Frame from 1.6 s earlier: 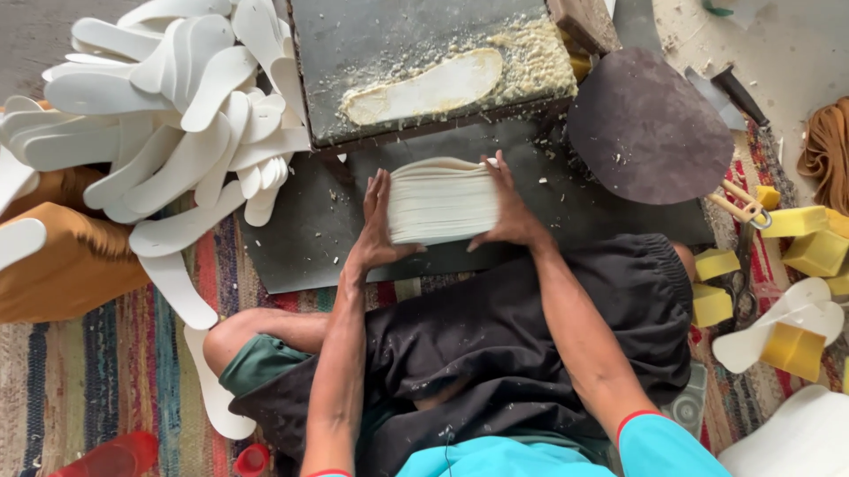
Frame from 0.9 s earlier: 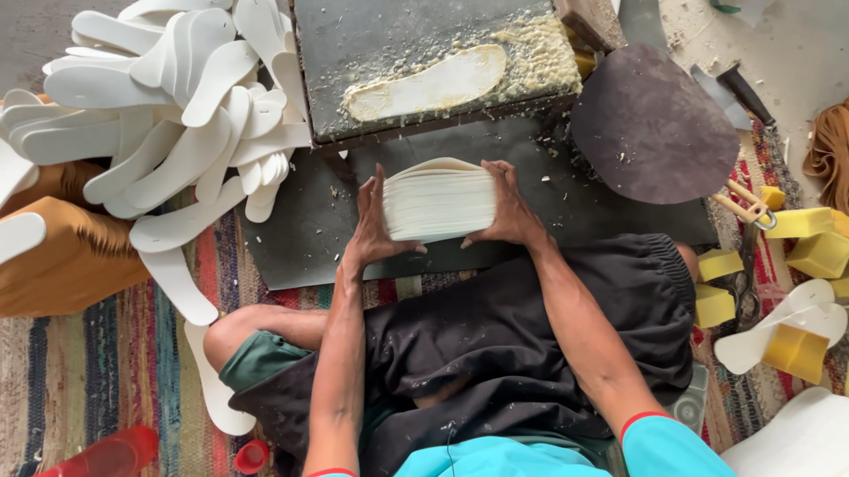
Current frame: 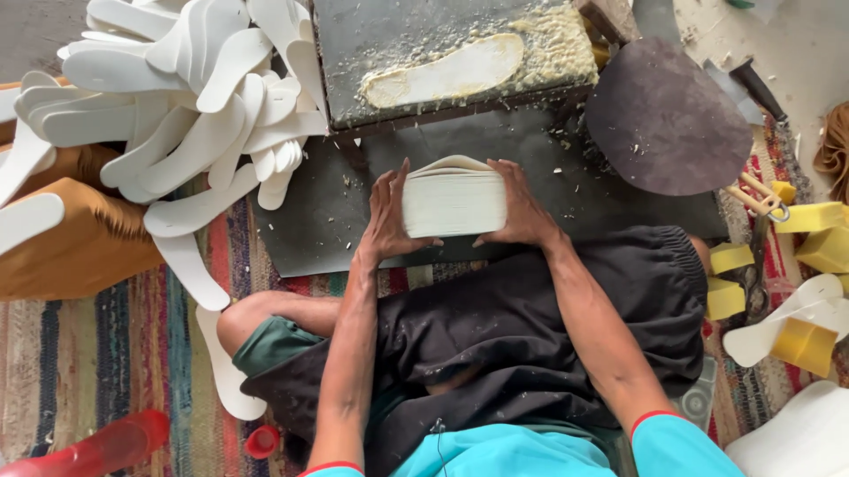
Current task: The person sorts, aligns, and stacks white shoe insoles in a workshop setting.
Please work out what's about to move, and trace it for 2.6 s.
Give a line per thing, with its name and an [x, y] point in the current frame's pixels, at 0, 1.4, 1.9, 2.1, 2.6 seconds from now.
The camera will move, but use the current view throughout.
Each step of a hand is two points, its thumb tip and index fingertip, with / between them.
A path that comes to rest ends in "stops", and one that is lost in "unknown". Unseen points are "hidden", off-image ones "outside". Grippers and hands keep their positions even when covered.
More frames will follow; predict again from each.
left hand: [440, 244]/[404, 162] [428, 252]/[400, 176] stops

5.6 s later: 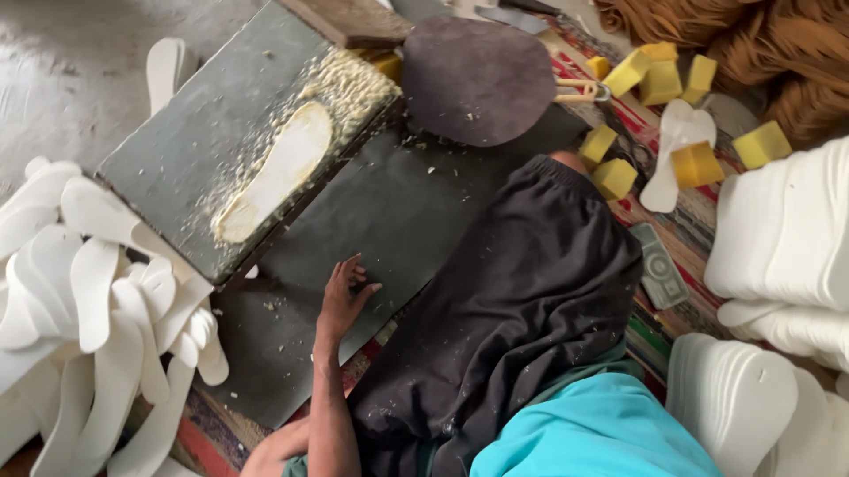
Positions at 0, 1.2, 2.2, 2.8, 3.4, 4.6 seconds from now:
small stack of white insoles: hidden hidden hidden [97, 210] [94, 216] [361, 268]
left hand: [374, 284]/[358, 252] [450, 449]/[437, 435] [261, 338]/[252, 338] [156, 205]/[121, 238] [126, 198]/[94, 229] [292, 307]/[288, 308]

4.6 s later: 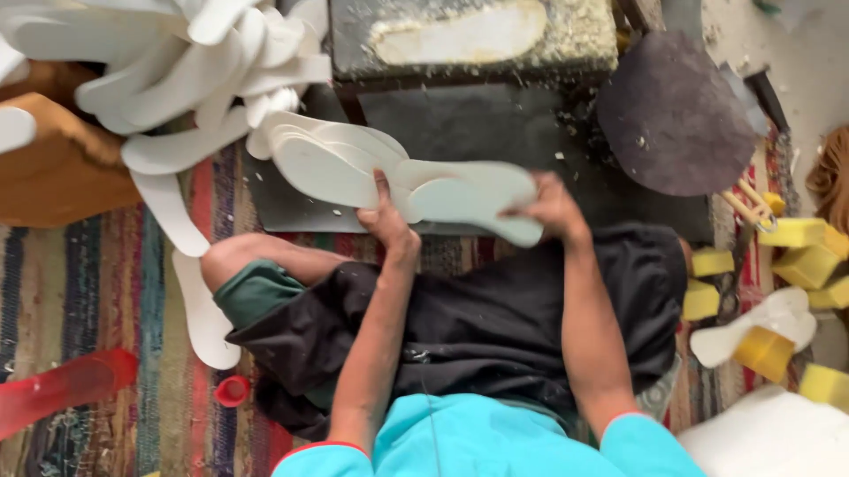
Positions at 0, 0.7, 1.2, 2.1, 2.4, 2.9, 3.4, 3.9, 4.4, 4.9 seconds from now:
small stack of white insoles: [458, 196] [522, 176] [533, 141] [462, 162] [448, 183] [443, 197] [411, 228] [429, 224] [498, 171] [473, 180]
white insole: hidden [487, 155] [419, 150] hidden hidden hidden hidden hidden hidden hidden
white insole: [329, 170] [357, 182] [357, 182] [342, 199] hidden hidden hidden hidden hidden hidden
white insole: hidden hidden hidden [370, 182] [370, 182] [370, 182] [394, 189] [421, 192] hidden hidden
white insole: [332, 134] [348, 153] [348, 153] [348, 153] [348, 153] [348, 153] [348, 153] [348, 153] [380, 174] [372, 172]
left hand: [382, 172]/[374, 169] [463, 175]/[457, 143] [430, 168]/[440, 158] [335, 189]/[300, 187] [422, 195]/[435, 193] [356, 204]/[330, 152] [363, 194]/[357, 172] [384, 217]/[384, 194] [376, 195]/[367, 161] [358, 181]/[351, 169]
right hand: [500, 211]/[506, 177] [555, 176]/[556, 165] [524, 181]/[518, 154] [470, 173]/[465, 175] [443, 206]/[442, 182] [450, 218]/[449, 192] [423, 243]/[413, 216] [424, 228]/[433, 206] [501, 180]/[485, 172] [475, 174]/[459, 175]

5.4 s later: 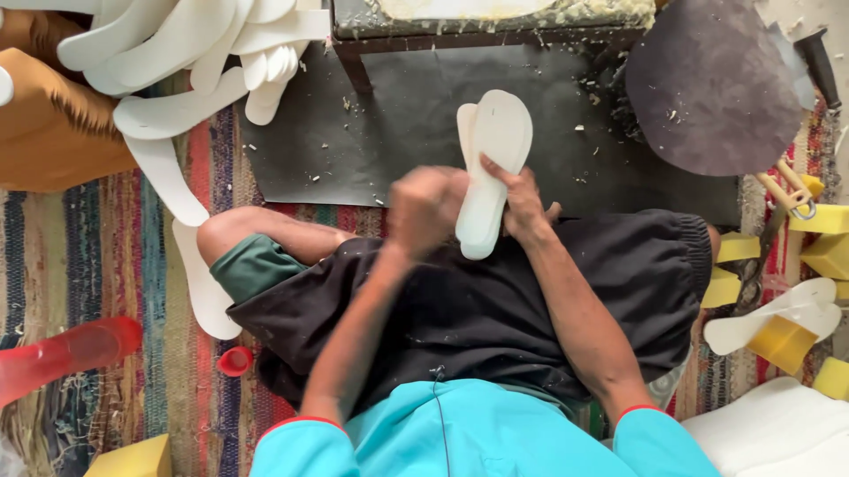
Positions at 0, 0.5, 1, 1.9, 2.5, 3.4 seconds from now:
white insole: hidden hidden [336, 151] [452, 183] hidden hidden
bunch of white insoles: hidden [179, 54] [179, 54] [179, 54] [189, 74] [173, 30]
left hand: [454, 181]/[457, 175] [323, 65]/[248, 31] [313, 165]/[296, 159] [442, 220]/[436, 181] [260, 113]/[230, 35] [269, 83]/outside
right hand: [488, 158]/[484, 157] [480, 160]/[479, 161] [477, 157]/[474, 161] [487, 162]/[482, 143] [481, 164]/[517, 147] [483, 158]/[514, 146]

